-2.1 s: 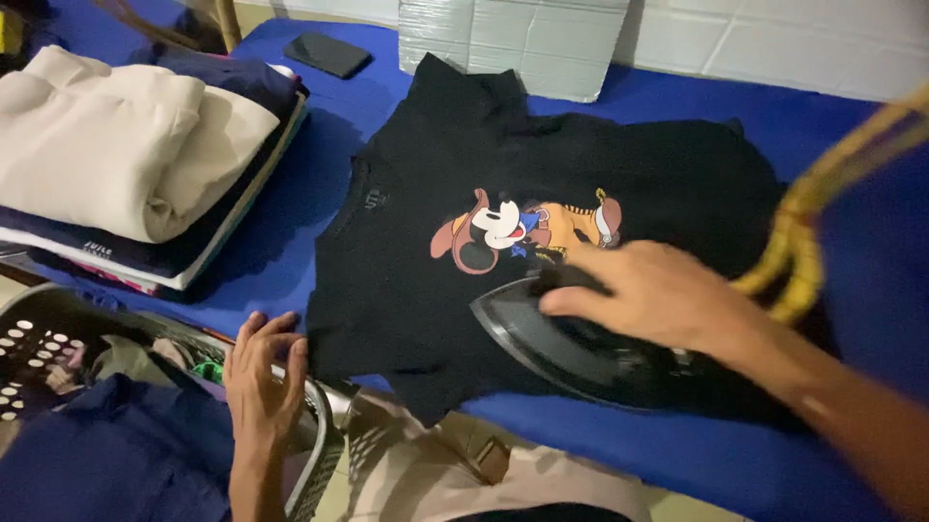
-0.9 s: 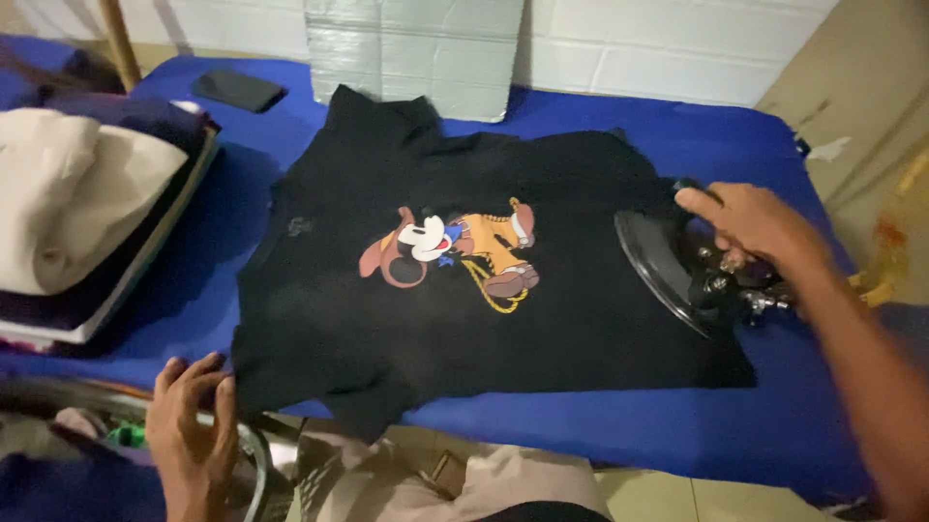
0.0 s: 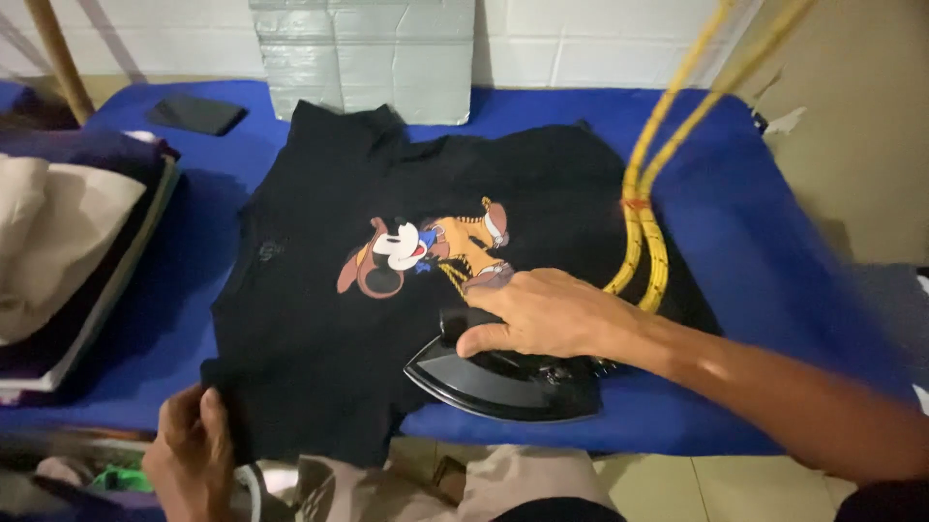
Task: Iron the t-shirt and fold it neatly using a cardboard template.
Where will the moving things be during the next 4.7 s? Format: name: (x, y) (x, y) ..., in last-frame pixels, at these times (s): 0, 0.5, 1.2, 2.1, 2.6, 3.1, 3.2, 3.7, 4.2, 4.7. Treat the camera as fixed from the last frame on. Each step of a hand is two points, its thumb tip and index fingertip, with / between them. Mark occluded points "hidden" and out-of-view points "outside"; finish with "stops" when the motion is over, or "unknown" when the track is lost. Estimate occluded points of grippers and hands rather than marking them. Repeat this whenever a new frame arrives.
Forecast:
black Mickey Mouse t-shirt: (443, 268) (440, 271) (446, 274) (481, 253) (472, 253) (464, 242) (466, 241) (467, 241) (470, 233) (463, 244)
black steam iron with yellow hose: (508, 370) (668, 215) (702, 144) stops
left hand: (210, 397)/(205, 393) (212, 396)/(206, 393) (212, 429)/(214, 411) (390, 203)/(411, 180) (427, 159)/(427, 149) (398, 147)/(394, 142) (397, 146)/(394, 140) (397, 147)/(395, 143) (429, 145)/(431, 130) (439, 161)/(436, 146)
right hand: (458, 347)/(494, 317) (639, 137)/(665, 156) (729, 379)/(710, 357) (611, 130)/(615, 123) (606, 116)/(608, 124) (588, 114)/(602, 135) (590, 122)/(598, 133) (601, 119)/(601, 101) (559, 133)/(553, 116) (574, 173)/(570, 133)

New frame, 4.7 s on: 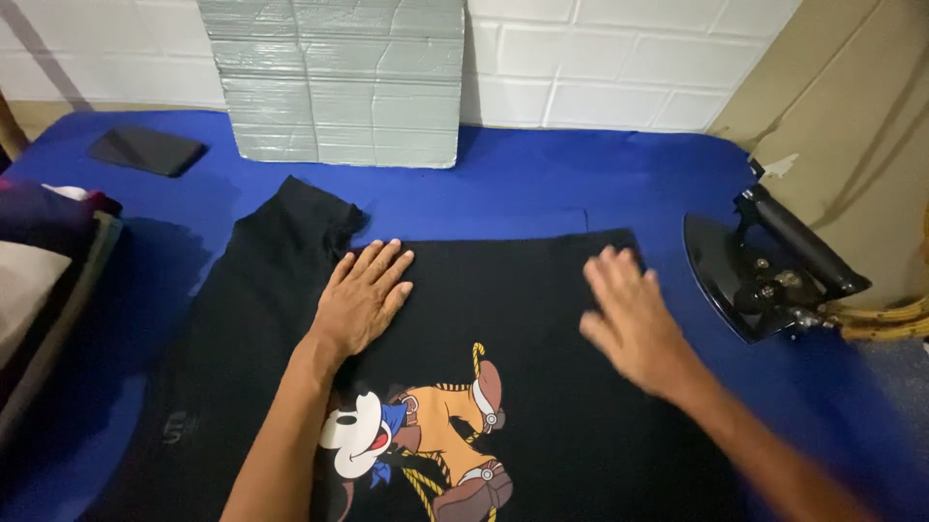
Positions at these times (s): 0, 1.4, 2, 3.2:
black steam iron with yellow hose: (764, 273) (461, 327) (554, 310) (628, 429)
left hand: (410, 288)/(411, 257) (183, 320)/(171, 314) (193, 318)/(179, 296) (186, 325)/(179, 308)
right hand: (590, 319)/(590, 265) (420, 285)/(466, 277) (516, 268)/(560, 249) (616, 403)/(651, 368)

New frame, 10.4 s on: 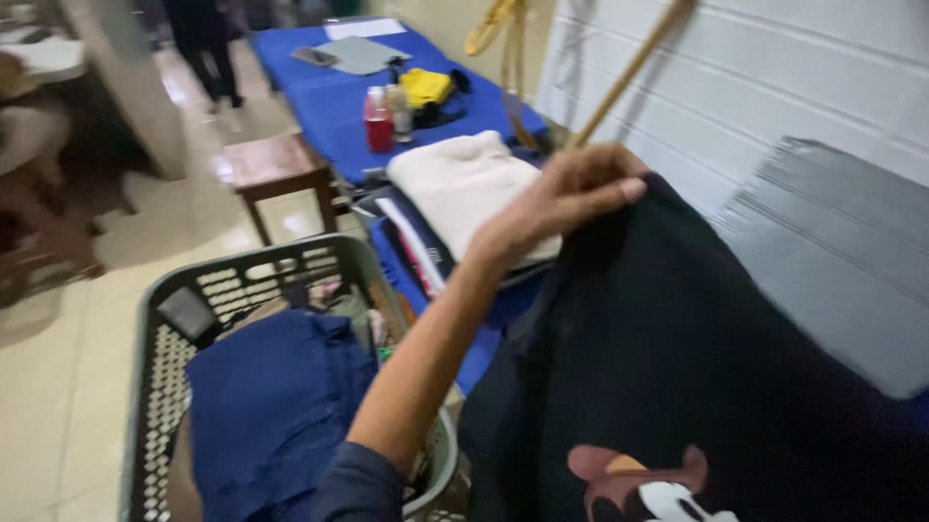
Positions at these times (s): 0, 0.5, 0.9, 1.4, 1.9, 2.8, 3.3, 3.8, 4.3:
black Mickey Mouse t-shirt: (690, 406) outside outside outside outside outside outside outside outside
left hand: (643, 193)/(650, 178) (757, 70)/(739, 78) (675, 285)/(681, 280) (591, 340)/(593, 334) (665, 357)/(679, 344) (717, 325)/(723, 322) (701, 313)/(712, 299) (685, 355)/(687, 322) (700, 439)/(712, 425)

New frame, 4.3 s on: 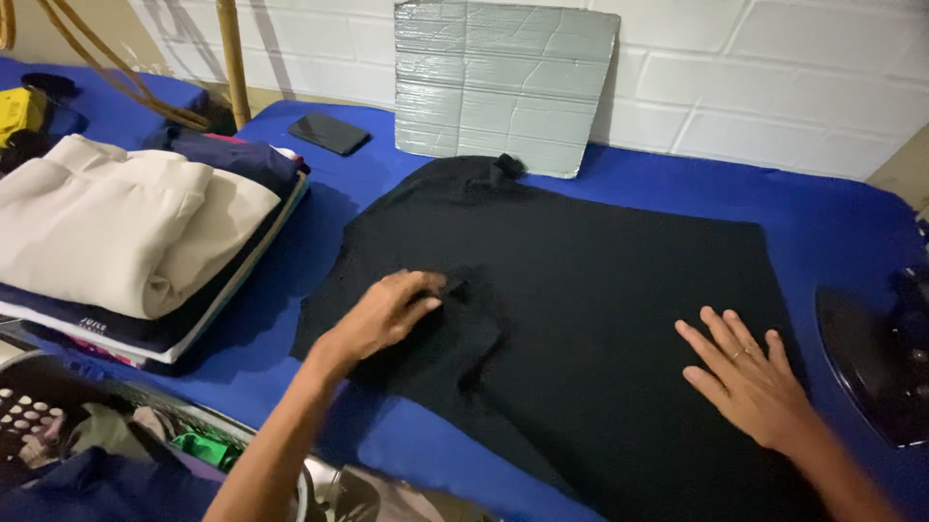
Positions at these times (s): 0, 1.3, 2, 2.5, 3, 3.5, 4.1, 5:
black Mickey Mouse t-shirt: (566, 334) (536, 346) stops
left hand: (437, 304)/(442, 286) (375, 510)/(430, 462) outside unknown
right hand: (689, 372)/(682, 325) (706, 389)/(692, 342) (718, 388)/(701, 346) (634, 246)/(639, 223) (695, 242)/(703, 216) (695, 279)/(698, 242) (721, 389)/(721, 333) (733, 258)/(736, 236)

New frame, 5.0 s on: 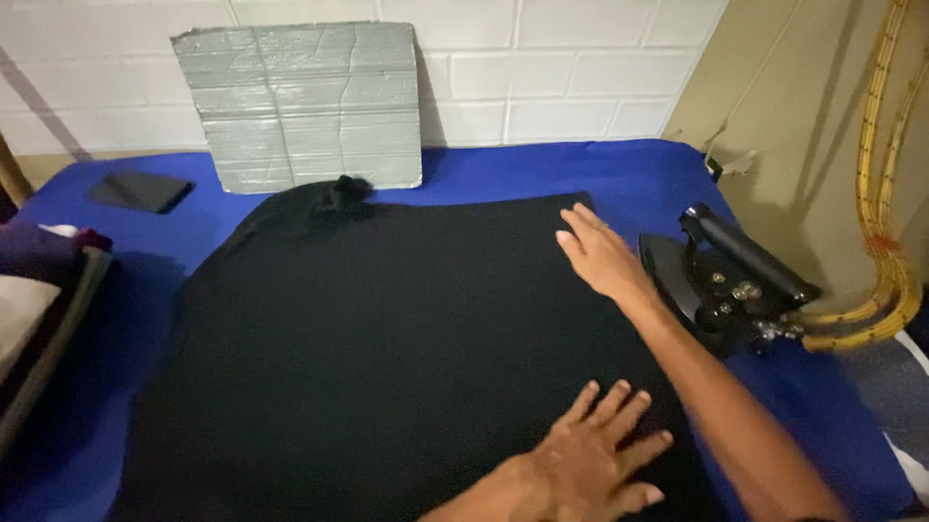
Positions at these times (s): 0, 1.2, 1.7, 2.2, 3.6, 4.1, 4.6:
black steam iron with yellow hose: (721, 283) (721, 283) (721, 283) (620, 315) (200, 284) (310, 271) (581, 213)
left hand: (659, 493)/(673, 438) (524, 438)/(535, 386) (255, 393)/(235, 350) (138, 425)/(105, 375) (94, 423)/(91, 382) (154, 414)/(151, 383) (164, 426)/(161, 384)
right hand: (563, 233)/(565, 211) (634, 418)/(607, 364) unknown

